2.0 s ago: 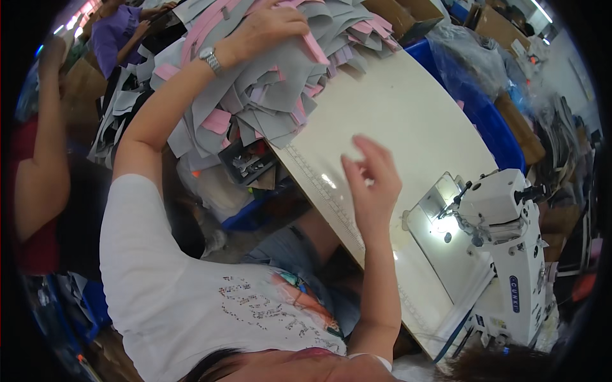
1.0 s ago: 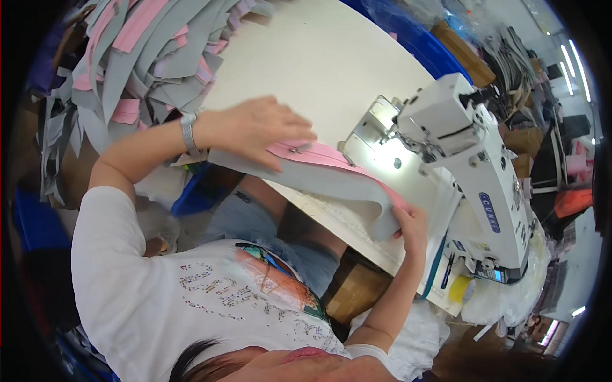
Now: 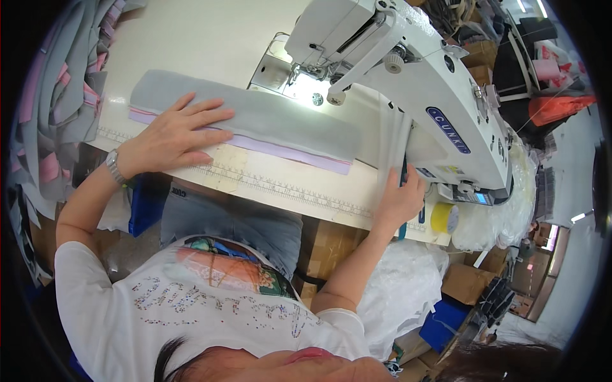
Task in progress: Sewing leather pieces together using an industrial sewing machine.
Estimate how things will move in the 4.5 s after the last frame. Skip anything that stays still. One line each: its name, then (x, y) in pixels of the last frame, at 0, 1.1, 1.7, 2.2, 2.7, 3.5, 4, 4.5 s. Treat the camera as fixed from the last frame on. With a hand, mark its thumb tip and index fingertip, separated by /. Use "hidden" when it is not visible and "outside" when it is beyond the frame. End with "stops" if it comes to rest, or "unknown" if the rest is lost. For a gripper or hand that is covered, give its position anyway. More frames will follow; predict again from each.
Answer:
pink and gray leather zipper panel: (247, 121) (239, 105) (242, 111) (241, 104) (229, 88) (224, 92) (221, 107) (207, 72)
white reinforcement strip: (387, 158) (241, 126) (236, 124) (237, 110) (228, 106) (221, 105) (180, 98) (187, 66)
left hand: (207, 156)/(222, 137) (223, 134)/(241, 126) (228, 133)/(246, 124) (278, 142)/(284, 139) (251, 127)/(249, 124) (245, 124)/(241, 123) (242, 134)/(252, 127) (260, 116)/(273, 111)
right hand: (398, 172)/(407, 171) (304, 152)/(305, 135) (304, 151)/(305, 134) (310, 153)/(314, 133) (323, 135)/(323, 111) (322, 148)/(317, 137) (322, 153)/(317, 148) (291, 125)/(283, 116)

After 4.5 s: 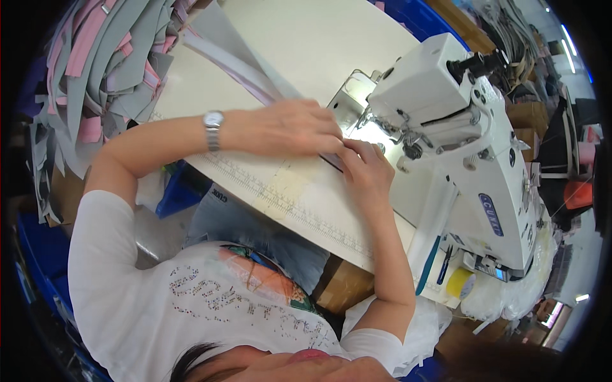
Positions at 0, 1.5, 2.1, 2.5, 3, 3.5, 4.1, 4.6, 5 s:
pink and gray leather zipper panel: (273, 88) (271, 83) (271, 76) (273, 77) (275, 75) (277, 63) (279, 61) (268, 72) (268, 70)
white reinforcement strip: (253, 76) (246, 72) (244, 68) (246, 70) (247, 69) (251, 58) (251, 57) (237, 69) (239, 67)
left hand: (318, 148)/(331, 146) (324, 151)/(329, 148) (333, 144)/(336, 141) (331, 142)/(338, 139) (332, 145)/(340, 140) (340, 128)/(347, 128) (343, 125)/(348, 123) (342, 126)/(344, 123) (331, 117)/(355, 115)
right hand: (344, 162)/(339, 152) (365, 171)/(352, 148) (365, 161)/(358, 140) (361, 162)/(359, 140) (364, 162)/(350, 148) (366, 157)/(355, 142) (367, 157)/(356, 143) (365, 154)/(357, 142) (364, 152)/(357, 140)

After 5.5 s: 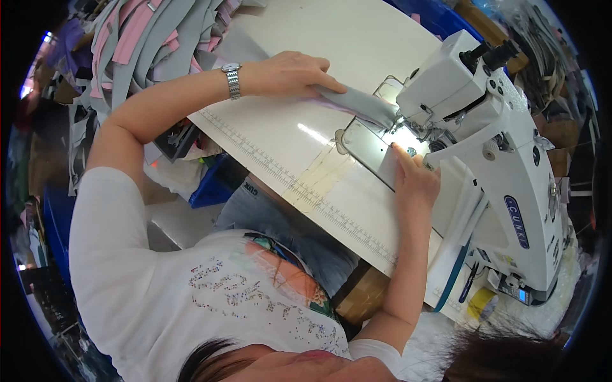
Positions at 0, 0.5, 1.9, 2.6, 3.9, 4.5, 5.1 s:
pink and gray leather zipper panel: (306, 81) (294, 160) (291, 172) (291, 170) (335, 177) (343, 175) (319, 194)
white reinforcement strip: (276, 119) (270, 173) hidden hidden hidden hidden hidden
left hand: (314, 92)/(345, 89) (315, 159)/(333, 130) (308, 176)/(340, 153) (310, 142)/(351, 148) (355, 167)/(366, 157) (372, 148)/(380, 142) (294, 216)/(302, 197)
right hand: (399, 165)/(393, 147) (372, 166)/(368, 154) (322, 184)/(322, 167) (328, 179)/(326, 175) (334, 222)/(331, 208) (359, 198)/(357, 188) (323, 237)/(328, 236)

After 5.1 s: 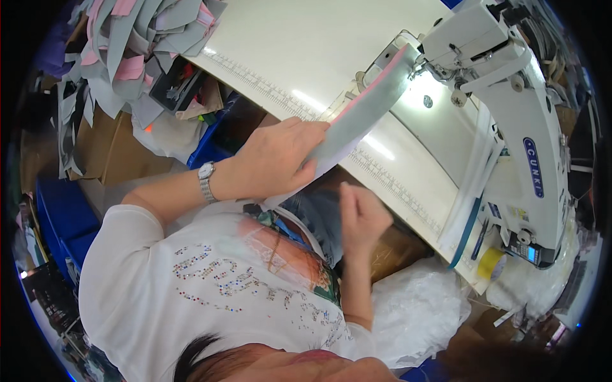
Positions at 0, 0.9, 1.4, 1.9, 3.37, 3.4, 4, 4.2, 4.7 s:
pink and gray leather zipper panel: (339, 138) (337, 141) (358, 140) (361, 137) (366, 126) (365, 124) (377, 98) (383, 93) (382, 89)
left hand: (312, 163)/(321, 141) (331, 149)/(340, 143) (297, 181)/(287, 176) (330, 187)/(340, 173) (348, 147)/(372, 124) (352, 146)/(376, 122) (380, 116)/(380, 107) (382, 106)/(378, 99) (335, 134)/(347, 121)
right hand: (341, 188)/(346, 187) (339, 184)/(340, 176) (353, 171)/(352, 165) (361, 166)/(362, 155) (336, 189)/(332, 167) (340, 186)/(337, 164) (378, 139)/(375, 124) (384, 132)/(380, 117) (389, 155)/(387, 138)

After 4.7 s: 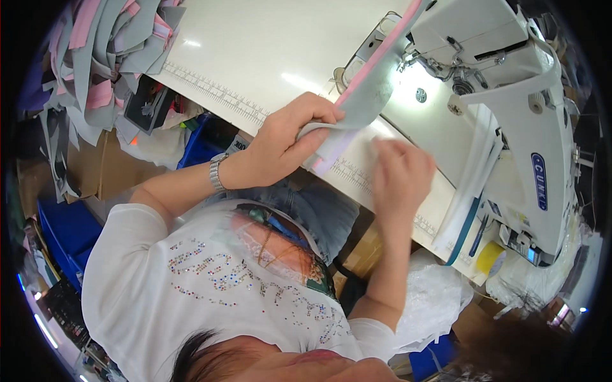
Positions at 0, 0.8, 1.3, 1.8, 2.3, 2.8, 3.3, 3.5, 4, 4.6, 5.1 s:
pink and gray leather zipper panel: (368, 88) (373, 90) (378, 87) (393, 81) (377, 89) (372, 87) (382, 83) (375, 79) (402, 42) (411, 24) (425, 16)
left hand: (317, 141)/(330, 128) (307, 169)/(324, 156) (311, 187)/(304, 175) (361, 130)/(360, 109) (320, 173)/(324, 166) (309, 169)/(320, 167) (310, 178)/(328, 171) (308, 175)/(322, 170) (345, 123)/(359, 118) (357, 101)/(369, 101) (380, 81)/(381, 78)
right hand: (379, 158)/(376, 141) (337, 182)/(339, 168) (368, 167)/(370, 159) (400, 174)/(402, 167) (351, 188)/(355, 177) (333, 192)/(328, 181) (340, 199)/(334, 182) (339, 199)/(328, 180) (371, 149)/(364, 130) (389, 130)/(382, 116) (405, 113)/(402, 102)

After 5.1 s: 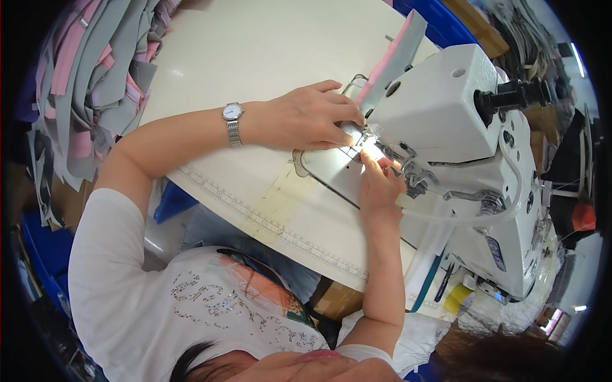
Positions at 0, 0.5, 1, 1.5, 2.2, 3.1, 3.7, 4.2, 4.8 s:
pink and gray leather zipper panel: (390, 69) (385, 72) (273, 79) (270, 74) (228, 123) (125, 64) (159, 61) (237, 127) (261, 89)
left hand: (338, 146)/(340, 143) (358, 91)/(358, 92) (316, 106)/(318, 87) (332, 143)/(345, 144) (257, 197)/(273, 197) (63, 100)/(66, 74) (88, 96)/(93, 81) (190, 180)/(206, 182) (176, 142)/(206, 116)
right hand: (366, 169)/(363, 159) (376, 170)/(372, 159) (377, 176)/(376, 163) (360, 174)/(355, 157) (380, 165)/(377, 158) (379, 154)/(376, 146) (381, 155)/(376, 146) (378, 179)/(377, 167) (436, 295)/(443, 291)

